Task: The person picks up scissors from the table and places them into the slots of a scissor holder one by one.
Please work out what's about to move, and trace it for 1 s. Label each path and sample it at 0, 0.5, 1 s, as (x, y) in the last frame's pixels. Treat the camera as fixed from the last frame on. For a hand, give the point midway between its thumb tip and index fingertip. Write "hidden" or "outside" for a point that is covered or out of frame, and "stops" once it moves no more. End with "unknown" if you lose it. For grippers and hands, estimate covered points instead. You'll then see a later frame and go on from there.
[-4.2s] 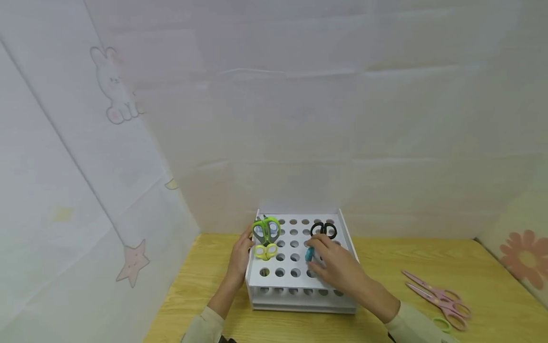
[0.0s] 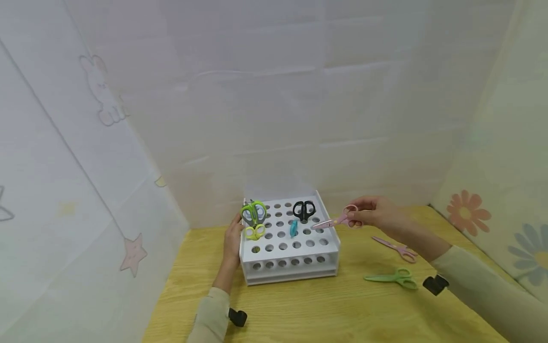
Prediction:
pink scissors: (338, 220) (319, 230) hidden
right hand: (355, 213) (329, 222) unknown

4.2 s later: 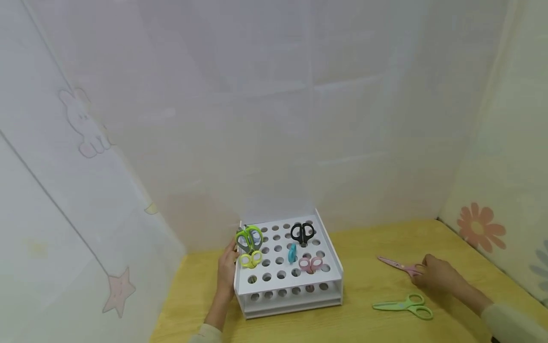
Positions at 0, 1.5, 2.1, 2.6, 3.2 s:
pink scissors: (404, 268) (372, 228) (338, 233) (307, 248) (290, 260)
right hand: (426, 275) (389, 222) (358, 223) (323, 238) (299, 247)

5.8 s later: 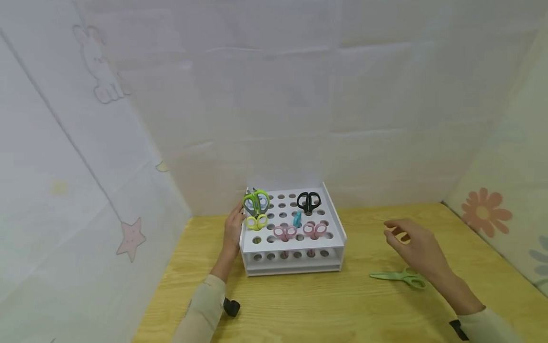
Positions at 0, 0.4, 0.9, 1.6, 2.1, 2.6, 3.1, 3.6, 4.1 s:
pale green scissors: (402, 276) (402, 276) (402, 276) (398, 276) (389, 270) (382, 267) (391, 237) (368, 211) (339, 210)

